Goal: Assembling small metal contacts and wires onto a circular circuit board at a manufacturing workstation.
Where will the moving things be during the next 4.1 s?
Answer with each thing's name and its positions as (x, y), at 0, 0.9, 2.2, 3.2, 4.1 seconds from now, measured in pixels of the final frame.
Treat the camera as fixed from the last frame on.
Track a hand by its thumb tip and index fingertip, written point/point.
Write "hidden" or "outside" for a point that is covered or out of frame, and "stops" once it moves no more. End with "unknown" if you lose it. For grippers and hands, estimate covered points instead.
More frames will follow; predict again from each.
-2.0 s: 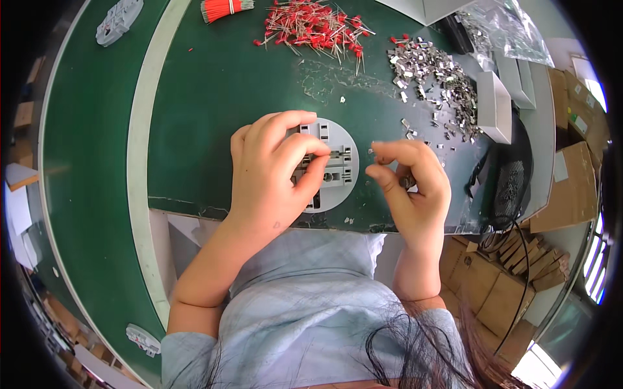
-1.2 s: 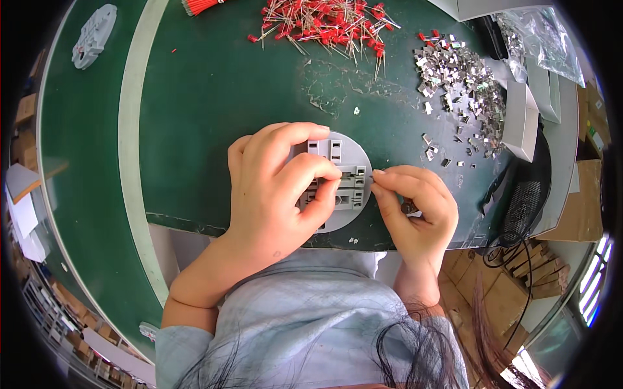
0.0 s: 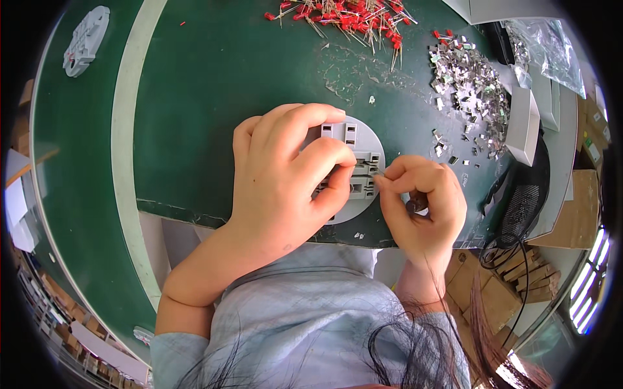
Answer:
round grey plastic base: (333, 169) (331, 168) (332, 204) (331, 199) (329, 209)
small dark-handled screwdriver: (417, 203) (425, 188) (387, 224) (375, 220) (391, 232)
red LED with wire leads: (360, 164) (366, 163) (361, 189) (367, 190) (366, 186)
left hand: (328, 166)/(338, 162) (334, 168)/(342, 164) (337, 201)/(342, 185) (328, 240)/(351, 193) (328, 236)/(352, 191)
right hand: (376, 181)/(395, 187) (384, 178)/(384, 166) (464, 325)/(421, 251) (427, 338)/(408, 268) (459, 326)/(428, 265)

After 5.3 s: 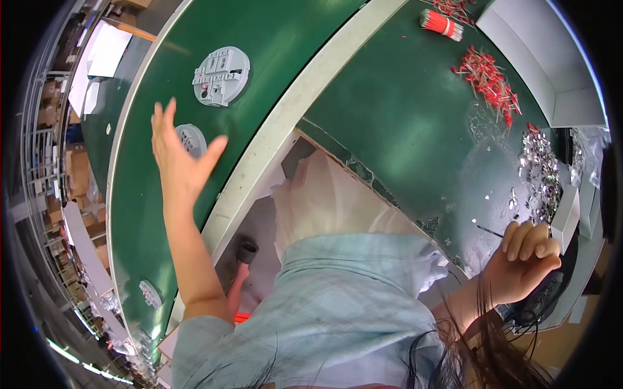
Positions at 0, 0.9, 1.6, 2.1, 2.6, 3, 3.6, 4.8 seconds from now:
round grey plastic base: (221, 76) (221, 76) (221, 76) (221, 76) (414, 182) (409, 190) (413, 195) (416, 208)
small dark-handled screwdriver: (498, 234) (527, 259) (515, 272) (515, 222) (480, 221) (490, 236) (499, 240) (483, 238)
red LED with wire leads: hidden hidden hidden (465, 129) (459, 179) (460, 180) (463, 191) (463, 202)
small metal contact clip: hidden hidden hidden (508, 200) (476, 194) (483, 197) (485, 213) (470, 213)
left hand: (214, 139)/(171, 104) (460, 103)/(476, 88) (439, 111)/(440, 101) (457, 113)/(465, 113) (441, 168)/(450, 167) (444, 177)/(453, 172) (446, 185)/(458, 183) (443, 195)/(451, 193)
right hand: (560, 267)/(536, 257) (526, 238)/(515, 251) (510, 246)/(506, 258) (514, 207)/(515, 205) (475, 204)/(484, 187) (476, 217)/(485, 197) (484, 223)/(492, 216) (472, 227)/(481, 210)

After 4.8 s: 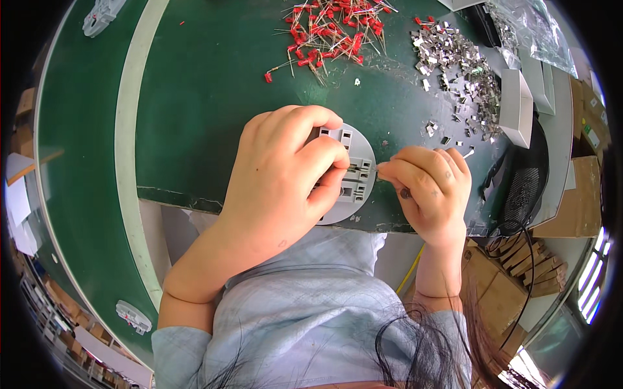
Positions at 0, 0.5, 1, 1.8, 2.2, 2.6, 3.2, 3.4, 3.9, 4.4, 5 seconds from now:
round grey plastic base: (327, 173) (327, 174) (330, 180) (323, 171) (327, 170) (328, 172) (331, 167) (332, 165) stops
small dark-handled screwdriver: (407, 193) (402, 198) (380, 211) (451, 150) (452, 156) (448, 173) (423, 163) (414, 192) (419, 186) (420, 186) (411, 194)
red LED with wire leads: (354, 168) (354, 170) (357, 177) (348, 164) (352, 161) (352, 164) (357, 157) (359, 155) stops
small metal contact clip: (376, 170) (373, 169) (362, 178) hidden hidden hidden hidden hidden hidden hidden hidden
small metal contact clip: hidden hidden hidden (427, 123) (429, 131) (396, 134) (391, 134) (379, 155) (384, 157) (385, 158) (375, 159)
left hand: (325, 171)/(330, 168) (326, 171)/(332, 168) (327, 177)/(335, 173) (321, 164)/(329, 162) (328, 167)/(334, 158) (326, 166)/(334, 161) (328, 161)/(338, 156) (331, 159)/(340, 153) (336, 155)/(344, 148) stops
right hand: (389, 181)/(386, 163) (391, 177)/(381, 165) (378, 189)/(376, 180) (438, 130)/(435, 122) (438, 135)/(439, 127) (428, 152)/(429, 139) (409, 144)/(400, 129) (386, 169)/(386, 156) (385, 165)/(392, 158) (384, 165)/(392, 158) (384, 164)/(397, 165)

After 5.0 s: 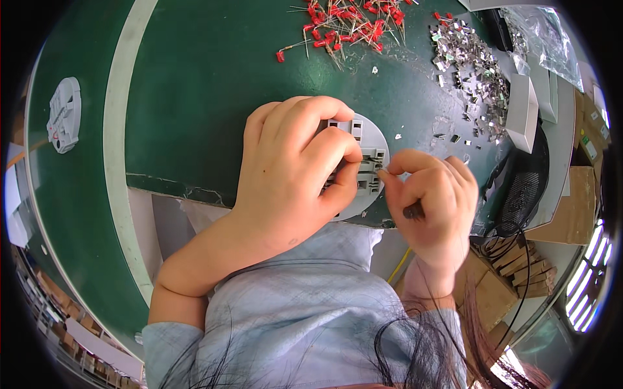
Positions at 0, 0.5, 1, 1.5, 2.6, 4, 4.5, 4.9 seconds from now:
round grey plastic base: (338, 166) (335, 172) (341, 170) (337, 168) (67, 245) (106, 307) stops
small dark-handled screwdriver: (414, 211) (425, 188) (417, 187) (404, 185) (456, 186) (451, 154) (441, 156) (442, 158)
red LED with wire leads: (284, 53) (284, 53) (284, 53) (284, 53) (284, 53) (284, 53) (284, 53) (285, 40)
left hand: (335, 162)/(345, 157) (335, 168)/(343, 165) (340, 160)/(349, 158) (339, 163)/(344, 156) (110, 230)/(65, 230) unknown
right hand: (388, 175)/(402, 181) (381, 177)/(385, 171) (396, 187)/(389, 171) (530, 270)/(450, 243) (558, 243)/(510, 251) (433, 136)/(435, 131) stops

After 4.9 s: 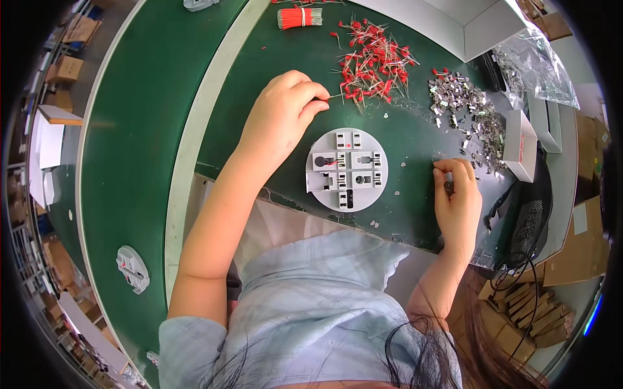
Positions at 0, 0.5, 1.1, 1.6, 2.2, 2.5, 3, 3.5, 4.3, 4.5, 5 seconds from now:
small dark-handled screwdriver: (449, 186) (394, 202) (396, 212) (421, 209) (420, 206) (422, 199) (416, 191) stops
red LED with wire leads: (331, 96) (358, 162) (359, 163) (360, 162) (367, 160) (368, 160) (369, 160) hidden hidden hidden hidden
small metal contact clip: hidden (375, 177) (373, 183) (393, 182) (389, 173) (389, 173) (386, 164) stops
left hand: (322, 104)/(318, 99) (343, 167)/(345, 160) (339, 171)/(345, 164) (346, 166)/(350, 160) (346, 160)/(350, 156) (348, 161)/(352, 158) (346, 164)/(351, 161) (349, 165)/(352, 159) stops
right hand: (440, 172)/(441, 168) (381, 187)/(382, 176) (379, 196)/(376, 177) (398, 195)/(397, 180) (395, 184)/(397, 173) (395, 179)/(397, 168) (399, 176)/(391, 161) (403, 179)/(391, 159) stops

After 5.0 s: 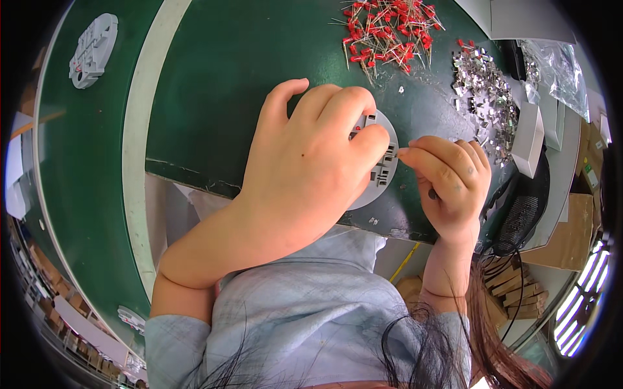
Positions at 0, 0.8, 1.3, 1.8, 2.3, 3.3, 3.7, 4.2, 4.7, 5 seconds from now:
round grey plastic base: (351, 159) (349, 156) (359, 155) (362, 146) (361, 153) (361, 155) (362, 154) (363, 155) (368, 149) (364, 148)
small dark-handled screwdriver: (432, 194) (464, 188) (477, 186) (453, 193) (435, 200) (432, 193) (428, 200) (449, 175) (451, 171) (443, 171)
red LED with wire leads: hidden (377, 149) (383, 145) (388, 142) (388, 147) (389, 151) (390, 148) (392, 150) (397, 143) (394, 142)
small metal contact clip: (397, 153) (383, 141) hidden hidden hidden hidden hidden hidden hidden hidden
small metal contact clip: hidden hidden (461, 153) (427, 152) (405, 156) (403, 160) (402, 161) (400, 158) (404, 149) (400, 145)
left hand: (352, 151)/(359, 151) (357, 151)/(359, 145) (358, 145)/(371, 142) (365, 143)/(373, 134) (360, 145)/(372, 140) (358, 149)/(371, 142) (360, 148)/(372, 140) (360, 152)/(370, 146) (365, 141)/(377, 139) (365, 139)/(376, 137)
right hand: (415, 167)/(404, 148) (404, 190)/(391, 154) (469, 165)/(471, 154) (432, 170)/(434, 161) (405, 170)/(414, 156) (400, 169)/(412, 165) (406, 167)/(426, 180) (412, 166)/(412, 153) (415, 156)/(414, 146) (412, 153)/(412, 144)

